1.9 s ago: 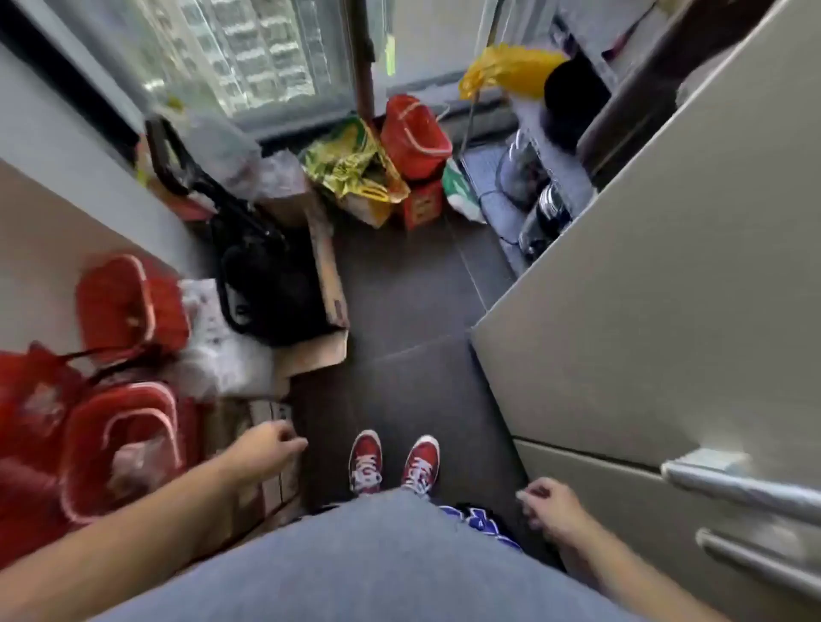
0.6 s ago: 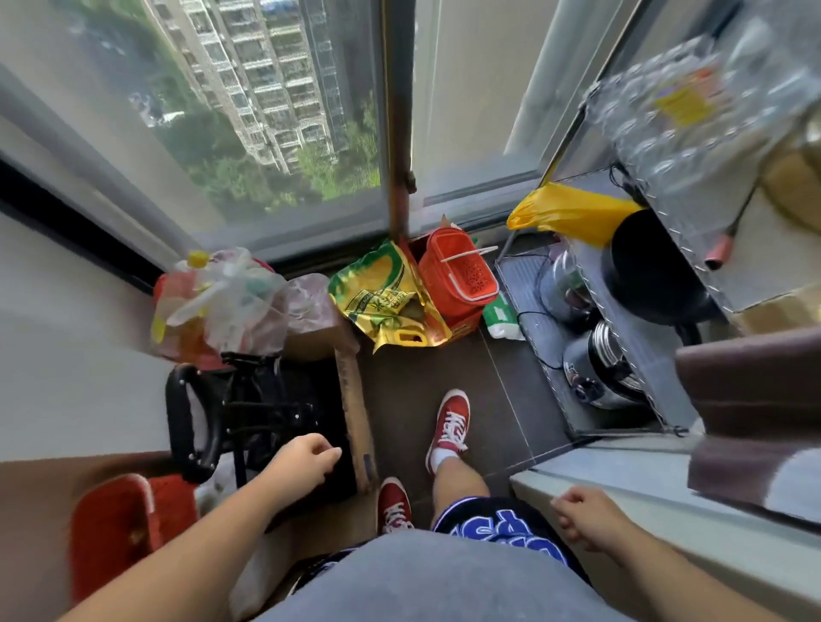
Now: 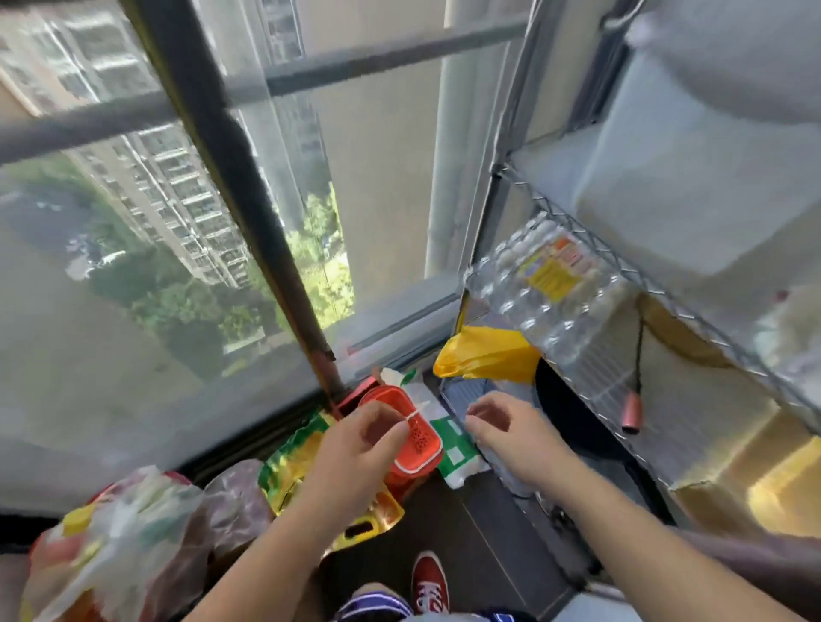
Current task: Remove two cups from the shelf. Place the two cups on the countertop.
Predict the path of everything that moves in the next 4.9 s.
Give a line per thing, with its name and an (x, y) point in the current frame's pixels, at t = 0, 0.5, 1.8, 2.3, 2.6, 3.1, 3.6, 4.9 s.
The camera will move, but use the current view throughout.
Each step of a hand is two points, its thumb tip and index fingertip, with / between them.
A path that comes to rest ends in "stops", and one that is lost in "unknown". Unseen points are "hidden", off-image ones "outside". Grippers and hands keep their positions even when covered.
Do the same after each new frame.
left hand: (406, 426)/(409, 430) (766, 94)/(745, 72) unknown
right hand: (465, 420)/(467, 422) (777, 123)/(801, 90) unknown

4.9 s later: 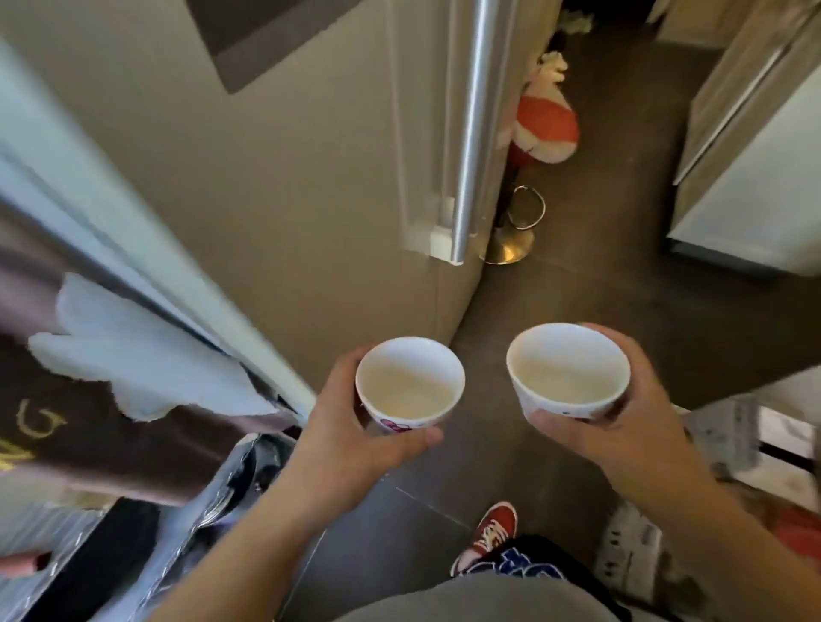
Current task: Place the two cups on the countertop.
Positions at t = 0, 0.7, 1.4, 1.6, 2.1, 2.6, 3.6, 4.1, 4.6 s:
white cup with pink bow print: (409, 386) (600, 253) (752, 121) (805, 109) outside outside outside outside outside
white patterned handleless cup: (567, 375) (759, 261) outside outside outside outside outside outside outside
left hand: (436, 442)/(394, 351) (615, 282)/(603, 228) (766, 134)/(755, 105) (816, 119)/(807, 98) outside outside outside outside outside
right hand: (540, 427)/(581, 325) (734, 270)/(784, 228) outside outside outside outside outside outside outside

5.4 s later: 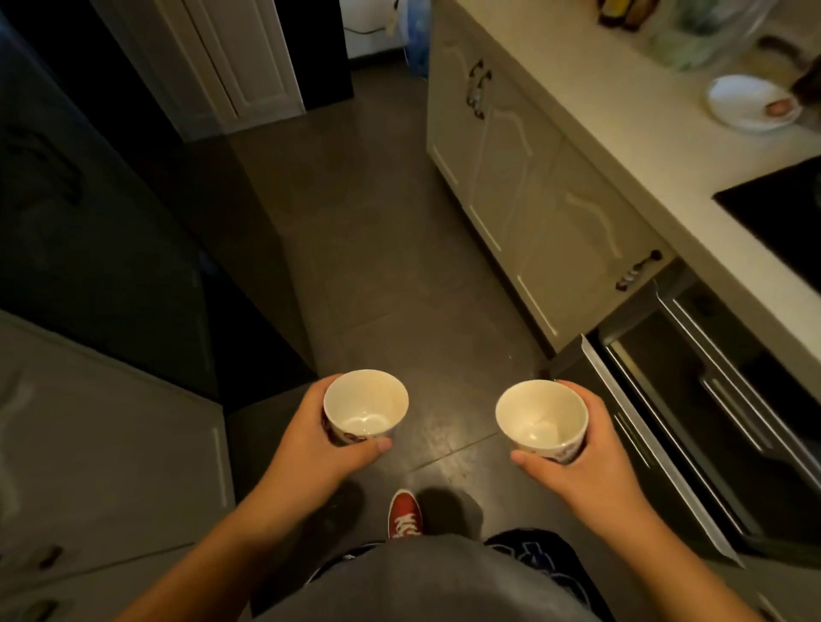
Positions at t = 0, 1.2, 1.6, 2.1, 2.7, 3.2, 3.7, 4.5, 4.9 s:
white cup with pink bow print: (366, 408) (376, 102) (364, 43) outside outside outside outside outside outside
white patterned handleless cup: (541, 421) (463, 97) (458, 54) (468, 10) outside outside outside outside outside
left hand: (388, 445)/(355, 380) (395, 114)/(366, 89) (379, 51)/(358, 32) outside outside outside outside outside outside
right hand: (512, 465)/(553, 387) (450, 105)/(463, 67) (442, 60)/(459, 26) (452, 7)/outside outside outside outside outside outside

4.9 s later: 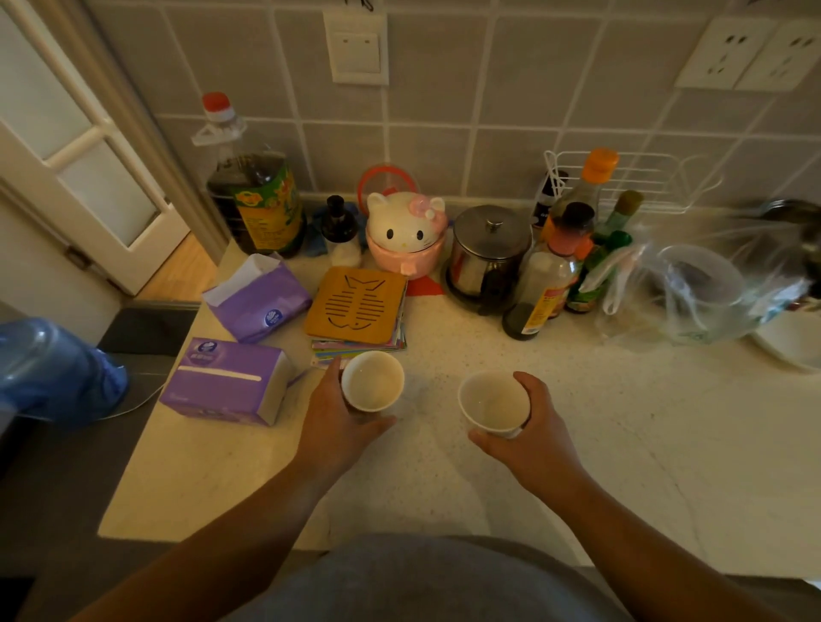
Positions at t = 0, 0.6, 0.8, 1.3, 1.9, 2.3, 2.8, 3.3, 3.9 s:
white patterned handleless cup: (494, 404) (459, 386) (458, 383) (459, 383) (463, 385) (463, 385) (463, 385) hidden hidden
left hand: (399, 416)/(358, 360) (369, 461)/(319, 410) (371, 465)/(319, 416) (369, 472)/(319, 422) (293, 593)/(304, 586) outside outside outside outside
right hand: (467, 435)/(510, 370) (441, 418)/(469, 355) (441, 415)/(468, 351) (441, 420)/(470, 350) (443, 581)/(439, 578) outside outside outside outside

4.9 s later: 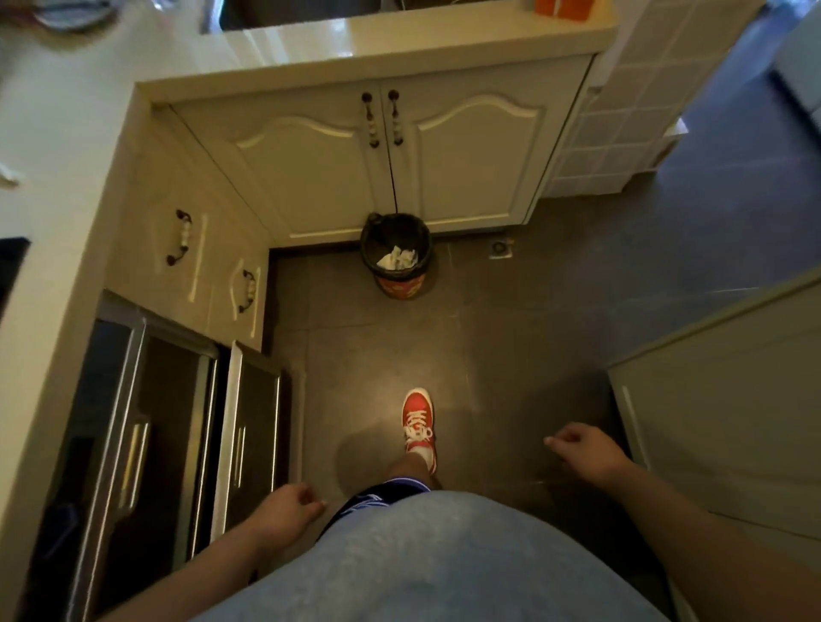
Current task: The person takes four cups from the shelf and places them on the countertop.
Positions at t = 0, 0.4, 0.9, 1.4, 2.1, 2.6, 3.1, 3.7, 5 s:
left hand: (325, 505)/(320, 511) (387, 316)/(384, 319) (518, 202)/(512, 207) (525, 152)/(517, 154) (763, 86)/(748, 93) (789, 50)/(782, 54) outside outside outside
right hand: (545, 442)/(555, 454) (595, 376)/(598, 387) (648, 316)/(650, 329) (674, 163)/(674, 173) (817, 210)/(815, 222) outside outside outside outside

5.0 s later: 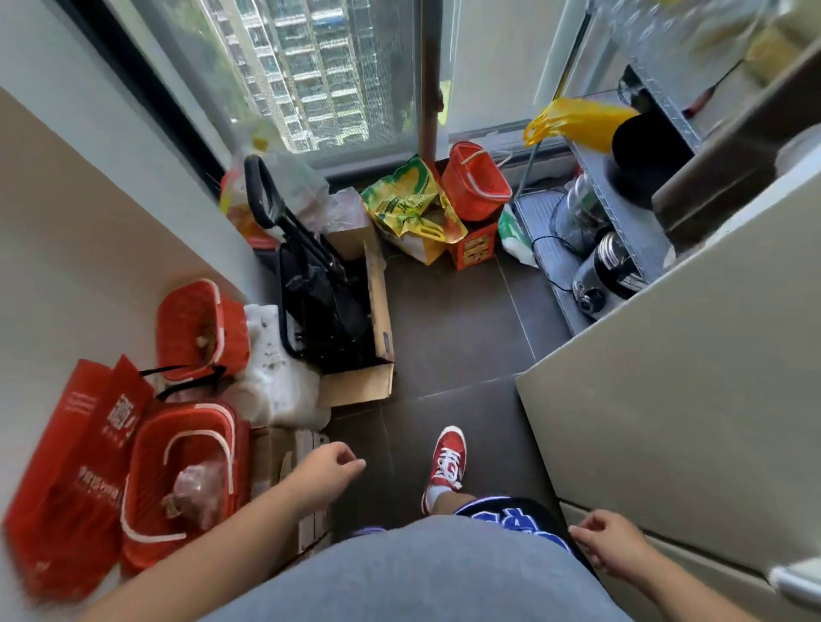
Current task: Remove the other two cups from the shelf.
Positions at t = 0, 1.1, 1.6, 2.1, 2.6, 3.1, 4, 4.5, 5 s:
left hand: (365, 461)/(360, 465) (481, 2)/(481, 5) outside unknown
right hand: (570, 537)/(585, 547) (537, 11)/(539, 4) outside unknown

